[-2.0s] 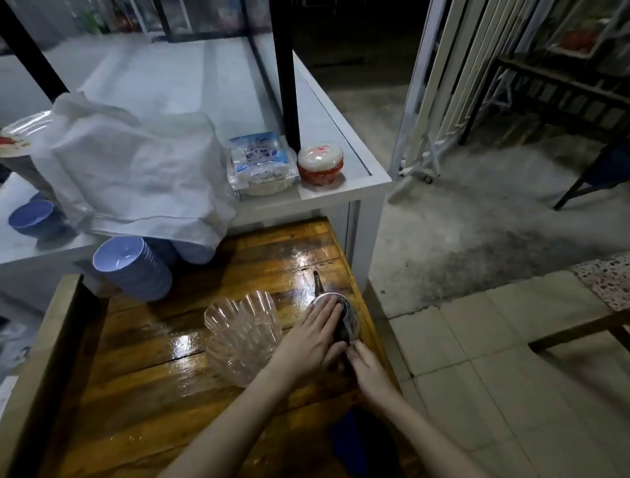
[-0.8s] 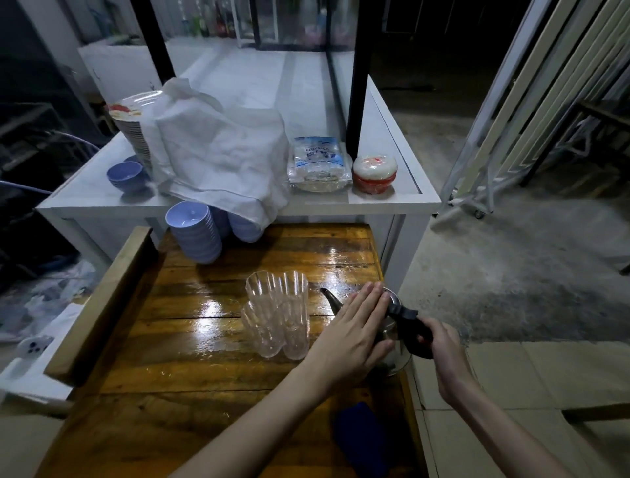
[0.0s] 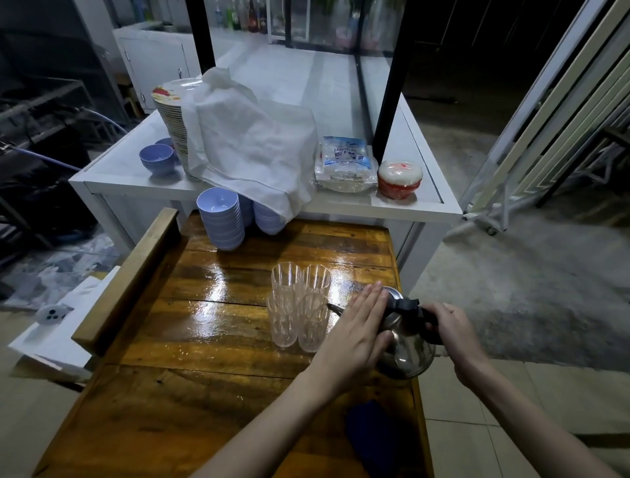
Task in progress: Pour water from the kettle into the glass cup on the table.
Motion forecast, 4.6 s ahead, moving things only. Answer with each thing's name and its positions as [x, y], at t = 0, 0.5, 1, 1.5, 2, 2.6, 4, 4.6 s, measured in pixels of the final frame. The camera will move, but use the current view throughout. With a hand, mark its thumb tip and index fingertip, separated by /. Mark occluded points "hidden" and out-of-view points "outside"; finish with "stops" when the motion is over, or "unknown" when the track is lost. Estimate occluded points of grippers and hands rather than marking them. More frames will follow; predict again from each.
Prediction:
steel kettle with black handle: [402, 337] [404, 332] [404, 330] [408, 327] stops
left hand: [390, 327]/[385, 286] [390, 321]/[384, 281] [386, 319]/[380, 279] [389, 318]/[381, 278] [391, 317]/[383, 276] [392, 319]/[383, 278] [392, 316]/[384, 275] [395, 310]/[390, 270]
right hand: [422, 304]/[412, 319] [421, 295]/[413, 313] [417, 290]/[410, 311] [419, 288]/[415, 311] [422, 286]/[420, 309] [424, 289]/[422, 311] [422, 284]/[418, 307] [430, 288]/[425, 304]

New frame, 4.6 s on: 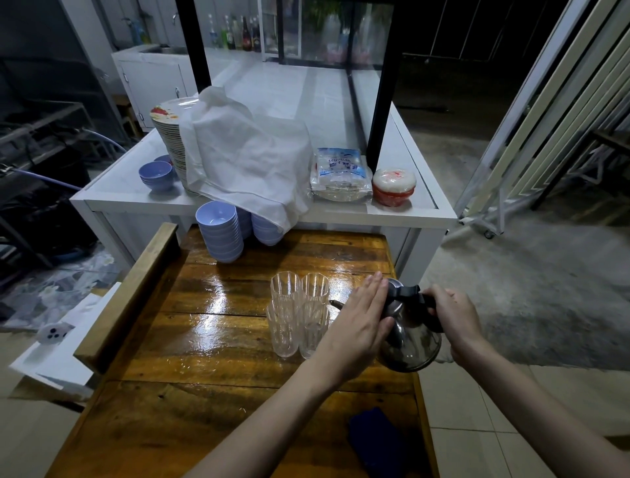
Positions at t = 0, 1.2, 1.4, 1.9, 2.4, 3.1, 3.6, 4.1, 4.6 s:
steel kettle with black handle: [407, 329] [368, 296] [368, 293] [370, 292] [370, 294] [370, 293] [370, 291] [377, 296] [394, 287]
left hand: [391, 314]/[386, 275] [342, 293]/[328, 258] [343, 292]/[327, 258] [344, 290]/[329, 257] [345, 292]/[329, 259] [344, 292]/[328, 258] [343, 292]/[328, 258] [358, 283]/[347, 250] [375, 272]/[366, 243]
right hand: [426, 291]/[422, 307] [368, 246]/[375, 271] [365, 243]/[371, 269] [367, 242]/[372, 268] [368, 244]/[375, 269] [367, 243]/[372, 269] [367, 242]/[372, 269] [389, 249]/[391, 271] [408, 247]/[407, 265]

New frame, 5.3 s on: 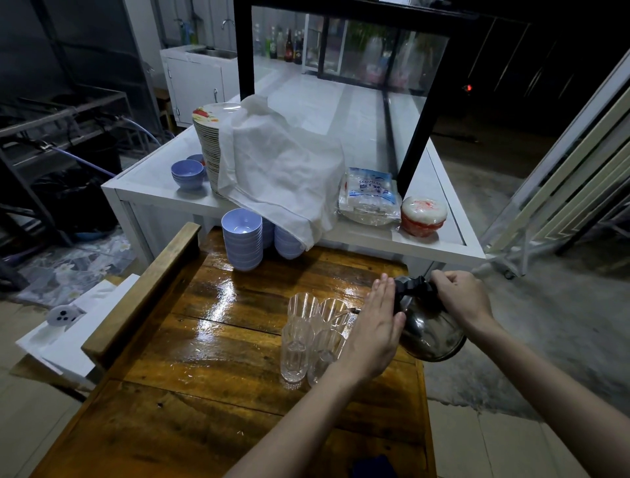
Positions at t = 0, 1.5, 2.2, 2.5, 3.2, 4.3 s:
steel kettle with black handle: [428, 321] [420, 307] [419, 303] [418, 301] [425, 299] [402, 298]
left hand: [402, 311]/[390, 276] [392, 300]/[380, 268] [390, 298]/[375, 266] [389, 296]/[375, 265] [396, 295]/[381, 262] [376, 286]/[367, 255]
right hand: [434, 273]/[439, 298] [421, 259]/[427, 285] [411, 254]/[411, 274] [413, 253]/[413, 274] [423, 249]/[424, 272] [411, 250]/[416, 275]

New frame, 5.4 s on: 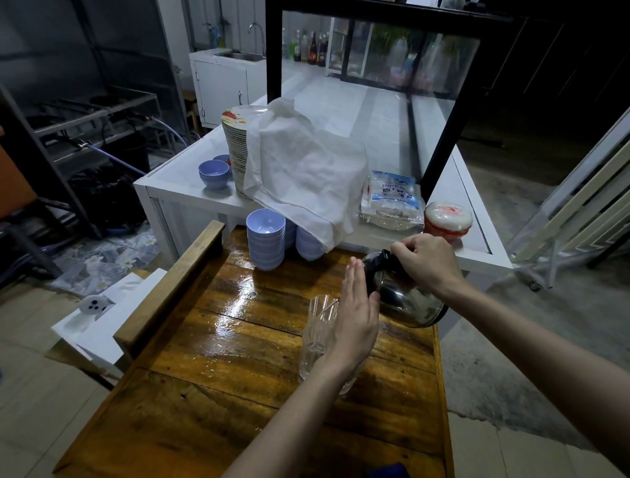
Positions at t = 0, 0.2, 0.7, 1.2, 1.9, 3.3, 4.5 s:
steel kettle with black handle: [404, 292] [403, 290] [400, 290] [394, 285] [392, 284] [387, 286] [423, 356]
left hand: [375, 290]/[359, 259] [374, 290]/[357, 259] [374, 290]/[355, 260] [370, 287]/[349, 259] [367, 289]/[345, 260] [361, 293]/[339, 263] [426, 347]/[428, 317]
right hand: [393, 241]/[394, 262] [392, 241]/[393, 262] [388, 241]/[390, 259] [380, 237]/[385, 256] [375, 237]/[386, 258] [370, 241]/[383, 260] [452, 348]/[441, 349]

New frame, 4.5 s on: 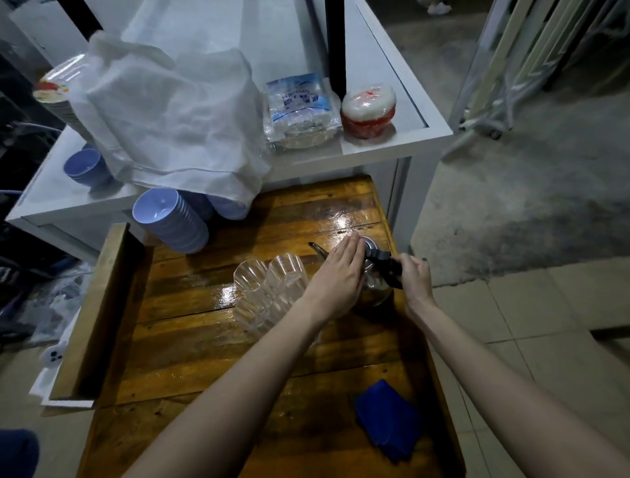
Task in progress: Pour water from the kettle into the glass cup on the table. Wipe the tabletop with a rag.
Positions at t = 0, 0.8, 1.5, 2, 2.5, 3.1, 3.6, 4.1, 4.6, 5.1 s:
blue rag: [388, 419] [388, 419] [368, 417] [373, 397] [341, 413] [377, 408] [309, 414] [386, 374] [280, 426] [354, 418]
left hand: [366, 270]/[361, 237] [357, 380]/[368, 343] outside/[267, 437] [227, 450]/[208, 409] [227, 449]/[209, 408] [217, 445]/[197, 411] [218, 446]/[200, 410] [217, 445]/[199, 410] [215, 447]/[199, 411] [144, 449]/[126, 424]
right hand: [397, 256]/[386, 262] [389, 345]/[389, 342] [367, 436]/[378, 390] [363, 384]/[393, 355] [323, 403]/[339, 369] [360, 406]/[389, 369] [294, 421]/[307, 382] [367, 369]/[400, 343] [269, 432]/[280, 388] [342, 426]/[356, 383]

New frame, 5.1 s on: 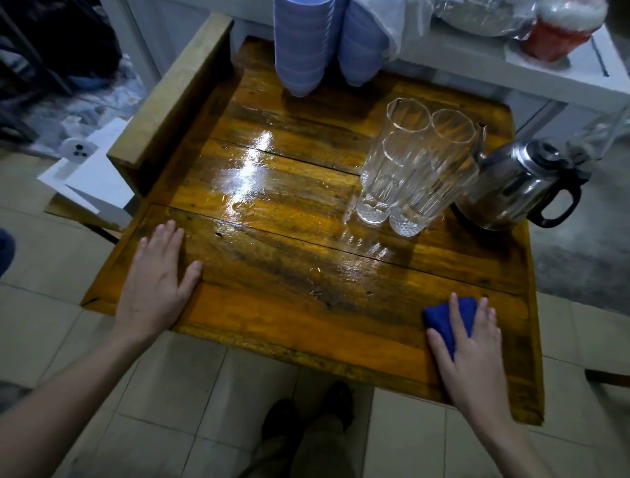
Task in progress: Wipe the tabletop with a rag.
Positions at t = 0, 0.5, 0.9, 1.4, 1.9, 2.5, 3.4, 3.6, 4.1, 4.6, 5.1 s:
blue rag: [456, 321] [316, 283] [388, 316] [272, 248] [323, 265] [214, 176] [299, 191] [293, 162] [194, 198] [298, 214] [207, 204]
left hand: [200, 259]/[179, 229] [197, 259]/[179, 228] [195, 259]/[178, 228] [195, 259]/[179, 229] [194, 257]/[177, 226] [191, 252]/[152, 227] stops
right hand: [429, 327]/[458, 293] [294, 295]/[311, 259] [369, 324]/[396, 292] [244, 262]/[263, 228] [299, 283]/[316, 242] [191, 190]/[197, 162] [276, 193]/[289, 168] [270, 168]/[285, 144] [169, 213]/[174, 186] [277, 222]/[287, 193] [183, 218]/[191, 189]

